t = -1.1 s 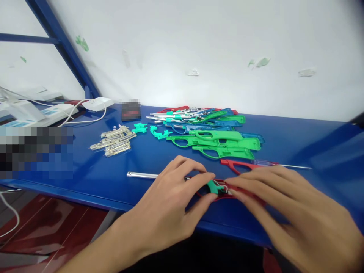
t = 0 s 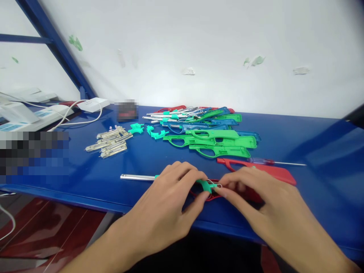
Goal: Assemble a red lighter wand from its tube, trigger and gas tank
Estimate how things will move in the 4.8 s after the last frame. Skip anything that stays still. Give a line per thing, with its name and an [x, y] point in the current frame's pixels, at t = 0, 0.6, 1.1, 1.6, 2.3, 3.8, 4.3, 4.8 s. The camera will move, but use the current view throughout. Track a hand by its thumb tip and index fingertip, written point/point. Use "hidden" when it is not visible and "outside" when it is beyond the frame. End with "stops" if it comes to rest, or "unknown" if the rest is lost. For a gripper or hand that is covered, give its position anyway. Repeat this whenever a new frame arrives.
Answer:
open red lighter shell: [223, 191] [222, 193] [222, 194] [222, 193] [223, 194] [222, 197] stops
right hand: [218, 187]/[221, 189] [216, 186]/[218, 189] [223, 182]/[222, 180] [227, 178]/[224, 175] [229, 177]/[225, 176] [223, 181]/[225, 190] stops

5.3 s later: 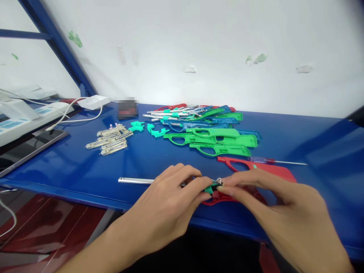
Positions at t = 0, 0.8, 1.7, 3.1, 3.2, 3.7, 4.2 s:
metal tube with teal collar: [146, 181] [149, 177] [148, 178] [141, 188] stops
left hand: [205, 192]/[215, 186] [205, 192]/[213, 185] [200, 192]/[212, 188] [209, 196]/[213, 193] [208, 196]/[212, 193] [206, 195]/[209, 195] [205, 196]/[213, 176]
right hand: [227, 180]/[226, 190] [227, 182]/[224, 189] [226, 188]/[224, 198] [225, 190]/[224, 197] [225, 190]/[223, 197] [222, 194]/[223, 200] [218, 202]/[215, 190]

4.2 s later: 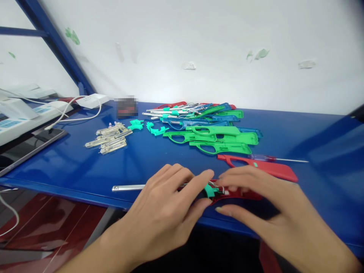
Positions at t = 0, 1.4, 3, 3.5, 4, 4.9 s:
open red lighter shell: [225, 194] [221, 189] [223, 189] [226, 187] [226, 186] [229, 192]
metal tube with teal collar: [139, 187] [133, 184] [140, 179] [141, 176] stops
teal trigger: [210, 190] [206, 184] [210, 187] [209, 185] [209, 184] [212, 188]
clear gas tank: hidden [284, 182] [284, 182] [284, 182] [276, 180] [252, 183]
left hand: [205, 194]/[213, 174] [197, 189]/[201, 186] [197, 194]/[206, 186] [196, 189]/[204, 183] [196, 190]/[204, 182] [201, 195]/[209, 184]
right hand: [218, 200]/[215, 189] [220, 189]/[206, 183] [227, 189]/[221, 184] unknown

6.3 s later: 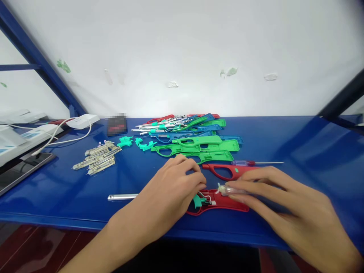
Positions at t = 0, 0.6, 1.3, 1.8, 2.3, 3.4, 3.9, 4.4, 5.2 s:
open red lighter shell: [215, 202] [218, 203] [224, 204] [220, 202] [218, 201] [218, 201] [213, 202] [213, 203] [214, 205]
metal tube with teal collar: [133, 196] [113, 197] [113, 198] hidden hidden hidden [129, 204] stops
clear gas tank: [235, 191] [242, 193] [247, 195] [246, 193] [244, 193] [245, 193] [239, 193] [232, 194] [219, 192]
left hand: [202, 185]/[203, 193] [187, 188]/[199, 201] [194, 192]/[199, 208] [191, 193]/[196, 206] unknown
right hand: [242, 192]/[229, 189] [240, 194]/[228, 190] [237, 195]/[226, 191] [237, 195]/[224, 190] [236, 195]/[223, 190] [237, 196]/[223, 191] [236, 195]/[225, 191] [237, 196]/[225, 193] [234, 194]/[218, 191]

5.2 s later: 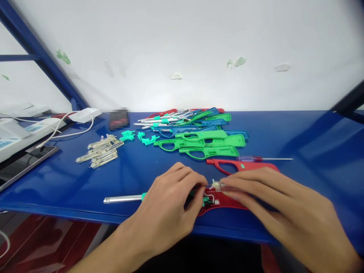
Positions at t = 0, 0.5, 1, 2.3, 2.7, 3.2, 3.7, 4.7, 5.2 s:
left hand: [200, 186]/[209, 191] [202, 186]/[210, 191] [203, 187]/[211, 191] [203, 187]/[210, 190] [206, 189]/[212, 193] [206, 191]/[211, 194] [200, 189]/[206, 196] stops
right hand: [242, 190]/[224, 186] [242, 191]/[224, 187] [244, 190]/[223, 189] [248, 191]/[226, 189] [246, 191]/[225, 190] [247, 192]/[225, 189] [245, 190]/[223, 189] [255, 200]/[223, 191] [255, 204]/[224, 191]

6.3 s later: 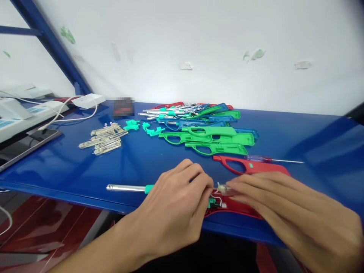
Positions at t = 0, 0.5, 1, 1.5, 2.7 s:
right hand: [264, 204]/[233, 190] [263, 204]/[233, 188] [263, 200]/[231, 189] [268, 207]/[236, 190] [267, 216]/[235, 193]

